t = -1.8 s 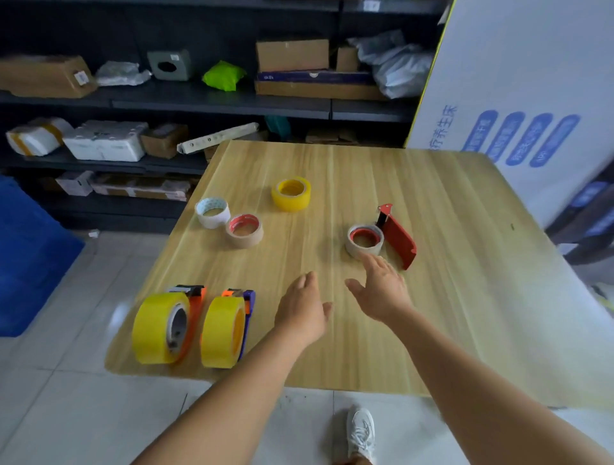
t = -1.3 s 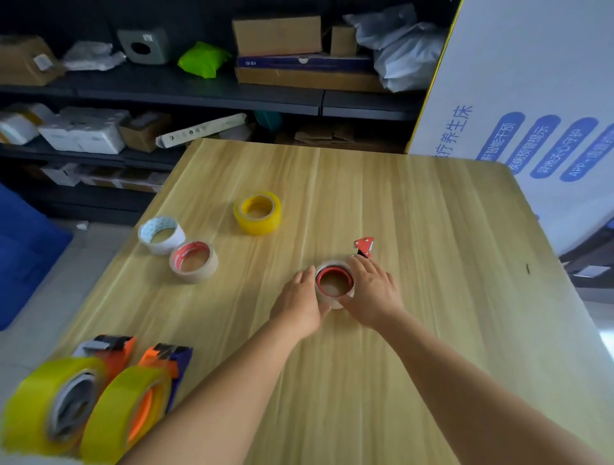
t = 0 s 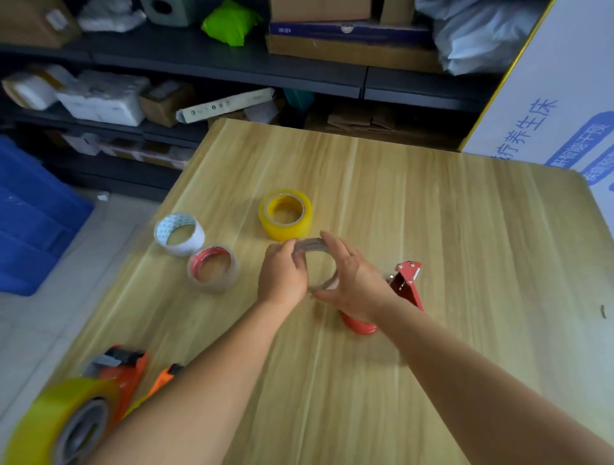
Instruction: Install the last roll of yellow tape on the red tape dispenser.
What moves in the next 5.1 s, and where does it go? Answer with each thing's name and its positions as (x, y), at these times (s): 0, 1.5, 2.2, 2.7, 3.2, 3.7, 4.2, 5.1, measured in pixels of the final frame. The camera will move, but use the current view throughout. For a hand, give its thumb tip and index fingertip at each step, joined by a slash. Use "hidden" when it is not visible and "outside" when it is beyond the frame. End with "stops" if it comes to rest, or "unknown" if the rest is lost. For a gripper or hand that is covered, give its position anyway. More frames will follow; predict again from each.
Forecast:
yellow tape roll: (286, 214) (298, 246) (310, 244) (333, 237) (353, 240) (361, 243) (363, 255) (373, 257)
nearly empty beige tape roll: (316, 265) (209, 253) stops
left hand: (299, 249)/(298, 239) (280, 240)/(260, 221) (282, 250)/(280, 226) (315, 236)/(311, 198) (330, 241)/(327, 200) (358, 242)/(349, 210) (366, 252)/(357, 240) (356, 262)/(360, 228)
right hand: (309, 291)/(321, 227) (295, 244)/(301, 253) (328, 259)/(331, 228) (340, 244)/(354, 200) (357, 253)/(372, 210) (362, 255)/(374, 213) (365, 263)/(368, 217) (374, 263)/(399, 218)

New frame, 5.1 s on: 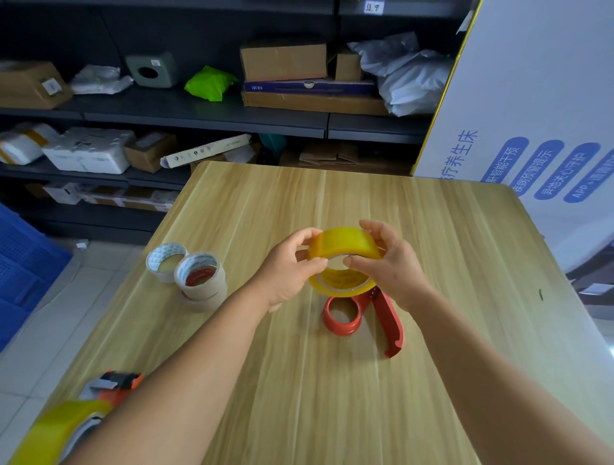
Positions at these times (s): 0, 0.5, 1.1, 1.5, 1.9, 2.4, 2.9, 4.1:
yellow tape roll: (343, 261) (346, 256) (339, 262) (339, 267) (346, 273) (354, 279) (354, 281) (351, 298)
left hand: (327, 261)/(328, 234) (332, 270)/(335, 235) (324, 231)/(314, 239) (310, 234)/(317, 256) (336, 241)/(339, 231) (361, 259)/(354, 232) (353, 254)/(347, 238) (341, 262)/(334, 263)
right hand: (342, 262)/(358, 224) (358, 265)/(357, 231) (341, 262)/(349, 231) (344, 262)/(337, 263) (365, 250)/(350, 258) (369, 272)/(354, 251) (373, 298)/(352, 251) (358, 315)/(346, 272)

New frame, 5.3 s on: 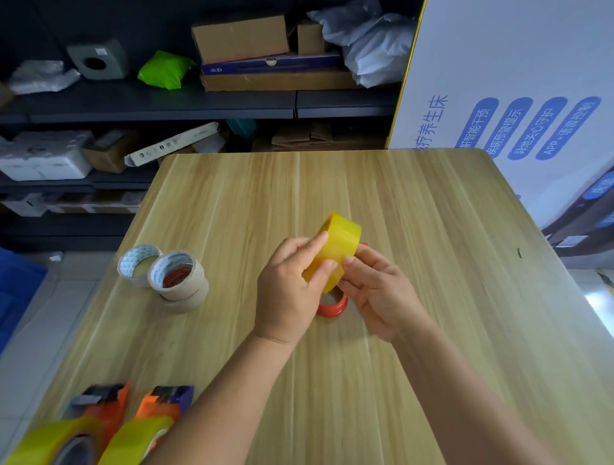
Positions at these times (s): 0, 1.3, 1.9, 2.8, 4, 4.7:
yellow tape roll: (334, 251) (344, 258) (344, 253) (335, 259) (325, 283) (329, 293)
left hand: (330, 257)/(322, 230) (331, 264)/(325, 262) (334, 253)/(327, 231) (322, 239)/(318, 242) (282, 236)/(278, 243) (291, 272)/(302, 267)
right hand: (343, 257)/(331, 246) (352, 261)/(341, 246) (353, 251)/(343, 239) (343, 243)/(334, 244) (313, 287)/(327, 245) (328, 264)/(331, 255)

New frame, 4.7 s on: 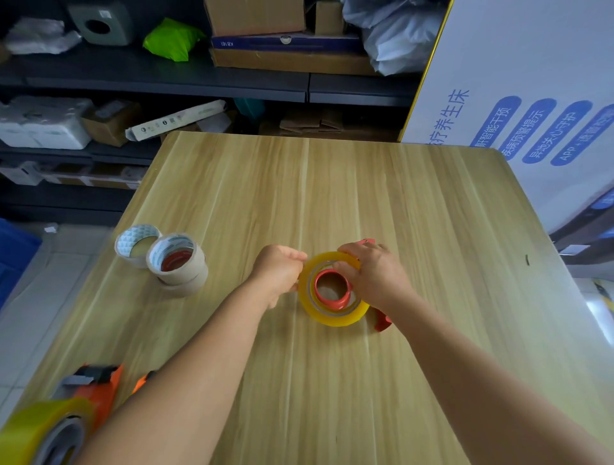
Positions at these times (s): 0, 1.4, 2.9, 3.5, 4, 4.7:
red tape dispenser: (349, 290) (349, 290) (370, 299) (361, 289) (362, 293) (384, 276)
yellow tape roll: (334, 289) (343, 280) (367, 297) (362, 296) (366, 302) (373, 289)
left hand: (296, 264)/(308, 260) (313, 271)/(312, 274) (346, 282)/(345, 291) (313, 276)/(321, 281) (308, 281)/(314, 290) (330, 211)/(335, 219)
right hand: (335, 259)/(338, 249) (332, 307)/(331, 288) (352, 308)/(375, 284) (351, 310)/(361, 275) (360, 306)/(363, 276) (357, 306)/(378, 277)

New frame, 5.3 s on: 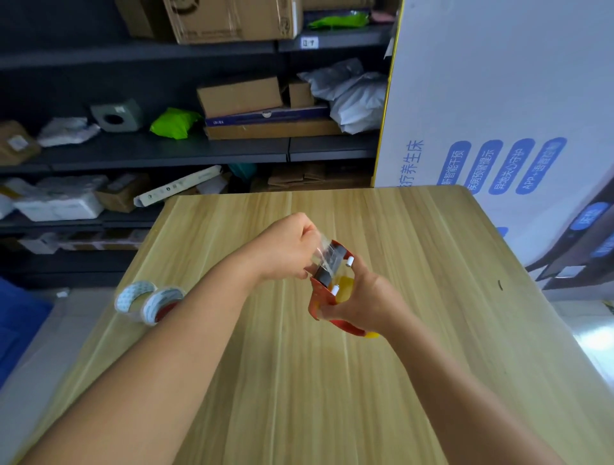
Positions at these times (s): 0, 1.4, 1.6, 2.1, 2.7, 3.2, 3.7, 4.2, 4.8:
red tape dispenser: (333, 290) (369, 300) (376, 307) (380, 297) (356, 305) (301, 389) outside outside outside
yellow tape roll: (349, 295) (391, 309) (398, 318) (398, 313) (365, 329) (316, 423) outside outside outside
left hand: (314, 232)/(319, 242) (276, 171)/(287, 184) (266, 173)/(277, 182) (268, 243)/(268, 242) (299, 316)/(296, 319) (263, 401)/(264, 385) outside outside outside
right hand: (314, 301)/(338, 253) (345, 305)/(357, 254) (352, 309)/(362, 259) (364, 298)/(372, 240) (347, 290)/(350, 239) (285, 365)/(295, 316) outside outside outside/(236, 454)

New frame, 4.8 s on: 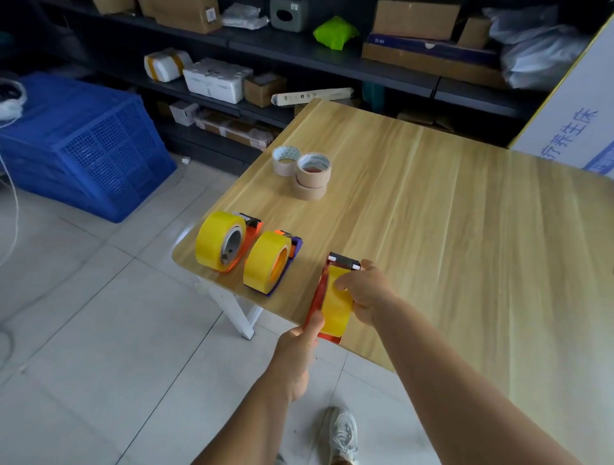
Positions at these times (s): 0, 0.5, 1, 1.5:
left hand: (322, 311)/(323, 323) (319, 287)/(318, 310) (316, 286)/(314, 300) (322, 289)/(303, 287)
right hand: (339, 290)/(355, 266) (327, 281)/(354, 263) (327, 280)/(350, 263) (339, 272)/(366, 267)

